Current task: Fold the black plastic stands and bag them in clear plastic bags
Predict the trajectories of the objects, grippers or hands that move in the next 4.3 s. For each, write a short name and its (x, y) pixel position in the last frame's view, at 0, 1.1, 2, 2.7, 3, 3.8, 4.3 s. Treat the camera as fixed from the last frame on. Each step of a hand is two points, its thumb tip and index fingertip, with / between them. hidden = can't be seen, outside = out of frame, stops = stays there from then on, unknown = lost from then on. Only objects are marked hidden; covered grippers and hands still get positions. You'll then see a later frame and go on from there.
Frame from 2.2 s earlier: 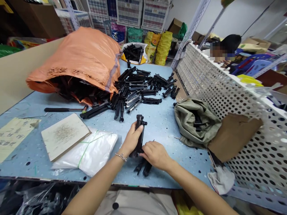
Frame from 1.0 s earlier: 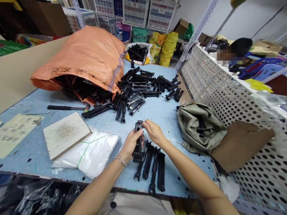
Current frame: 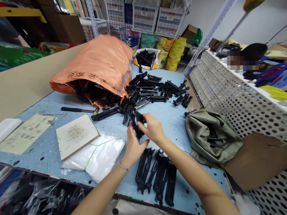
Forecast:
black plastic folding stand: (138, 124) (145, 146) (149, 133) (145, 133) (140, 135) (131, 157) hidden
black plastic folding stand: (127, 115) (127, 115) (127, 115) (127, 115) (127, 115) (127, 115) (134, 131)
left hand: (145, 139)/(133, 125) (135, 133)/(147, 151) (135, 120)/(154, 130) (152, 137)/(147, 124) (147, 137)/(146, 131) (133, 154)/(129, 140) (123, 135)/(134, 132)
right hand: (140, 122)/(140, 117) (145, 153)/(150, 156) (154, 134)/(155, 144) (148, 143)/(151, 154) (143, 156)/(146, 155) (135, 125)/(137, 127) (140, 141)/(133, 147)

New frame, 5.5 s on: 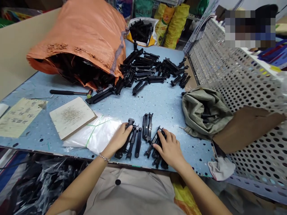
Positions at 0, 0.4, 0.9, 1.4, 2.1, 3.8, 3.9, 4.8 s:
black plastic folding stand: (135, 143) (135, 143) (135, 143) (135, 143) (135, 143) (138, 141) (136, 140) (116, 127)
black plastic folding stand: (124, 139) (135, 136) (138, 136) (126, 138) (106, 133) hidden hidden hidden
clear plastic bag: hidden hidden hidden (104, 136) (98, 140) (47, 211) hidden hidden
left hand: (132, 125)/(130, 126) (126, 126)/(130, 124) (93, 142)/(97, 133) (102, 143)/(101, 144) (91, 143)/(87, 143) (70, 179)/(61, 193) (84, 165)/(84, 167) (90, 140)/(93, 139)
right hand: (156, 141)/(158, 131) (137, 151)/(139, 132) (139, 147)/(135, 145) (128, 150)/(123, 145) (111, 140)/(107, 139) (141, 150)/(143, 145) (139, 149)/(140, 147) (113, 137)/(112, 137)

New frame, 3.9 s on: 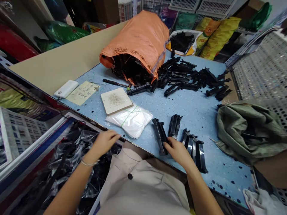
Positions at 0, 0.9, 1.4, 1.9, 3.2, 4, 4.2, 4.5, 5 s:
black plastic folding stand: (161, 136) (150, 116) (143, 124) hidden hidden hidden hidden hidden hidden
black plastic folding stand: (174, 127) (174, 127) (174, 127) (174, 128) (147, 114) (143, 125) (123, 147) hidden hidden
black plastic folding stand: (187, 142) (187, 142) (187, 142) (187, 142) (187, 142) (187, 142) (187, 142) (185, 146) (174, 140)
clear plastic bag: hidden (134, 122) (142, 123) (93, 172) hidden hidden hidden hidden hidden
clear plastic bag: hidden hidden hidden hidden (133, 121) (143, 124) (122, 144) (79, 180) hidden
left hand: (120, 138)/(118, 140) (129, 119)/(131, 120) (135, 136)/(146, 128) (91, 174)/(96, 173) (129, 117)/(128, 116) (140, 145)/(150, 131) (128, 162)/(135, 152) (75, 191)/(81, 183) (141, 126)/(140, 127)
right hand: (164, 143)/(164, 142) (149, 122)/(146, 123) (143, 132)/(143, 134) (172, 127)/(164, 119) (145, 120)/(143, 122) (144, 136)/(144, 135) (146, 145)/(141, 139) (186, 142)/(189, 144) (178, 145)/(178, 137)

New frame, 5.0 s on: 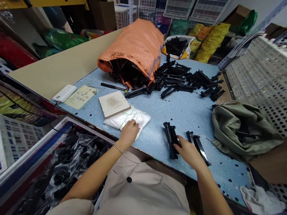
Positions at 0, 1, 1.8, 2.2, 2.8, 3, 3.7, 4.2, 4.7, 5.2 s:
black plastic folding stand: (172, 140) (149, 122) (139, 121) (144, 118) (138, 116) (138, 116) (149, 123) (137, 128) hidden hidden
black plastic folding stand: (200, 148) (200, 148) (200, 148) (200, 148) (200, 148) (200, 148) (200, 148) (200, 148) (200, 148) (171, 133)
left hand: (138, 128)/(138, 129) (133, 121)/(130, 123) (134, 122)/(132, 118) (129, 121)/(129, 120) (131, 121)/(130, 118) (127, 119)/(126, 117) (128, 120)/(133, 114) (137, 152)/(146, 142) unknown
right hand: (176, 145)/(176, 137) (149, 128)/(146, 126) (140, 126)/(138, 125) (143, 124)/(143, 125) (138, 125)/(137, 124) (138, 126)/(138, 124) (151, 134)/(147, 132) (141, 142)/(138, 139) (199, 151)/(202, 149) (173, 140)/(169, 138)

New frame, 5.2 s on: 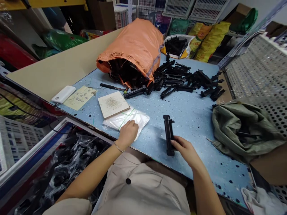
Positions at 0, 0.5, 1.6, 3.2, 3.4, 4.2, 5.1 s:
black plastic folding stand: (169, 135) (137, 116) (143, 116) hidden hidden hidden hidden
bunch of black plastic stands: hidden hidden hidden (170, 87) (170, 87) (171, 100) (177, 101)
left hand: (138, 129)/(138, 130) (133, 121)/(131, 122) (126, 119)/(121, 121) unknown
right hand: (172, 141)/(169, 139) (140, 124)/(137, 124) (143, 122)/(140, 122) (158, 122)/(155, 121) (173, 104)/(170, 102) (179, 94)/(181, 91) (182, 130)/(178, 134)

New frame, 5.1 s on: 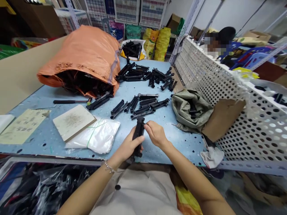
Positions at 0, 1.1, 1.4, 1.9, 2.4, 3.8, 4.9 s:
black plastic folding stand: hidden (142, 109) (140, 114) (127, 127) (141, 138) stops
black plastic folding stand: hidden hidden hidden (142, 111) (134, 111) (131, 136) (132, 145)
black plastic folding stand: (148, 102) (148, 102) (148, 102) (148, 102) (148, 102) (144, 99) (130, 123)
left hand: (145, 136)/(142, 128) (145, 117)/(146, 115) (145, 119)/(143, 121) (129, 126)/(126, 122) (135, 123)/(126, 110) (134, 129)/(131, 119) (133, 113)/(129, 111)
right hand: (146, 126)/(145, 130) (152, 105)/(147, 102) (148, 108)/(147, 114) (134, 125)/(134, 126) (137, 110)/(135, 107) (142, 104)/(144, 96) (131, 138)/(134, 139)

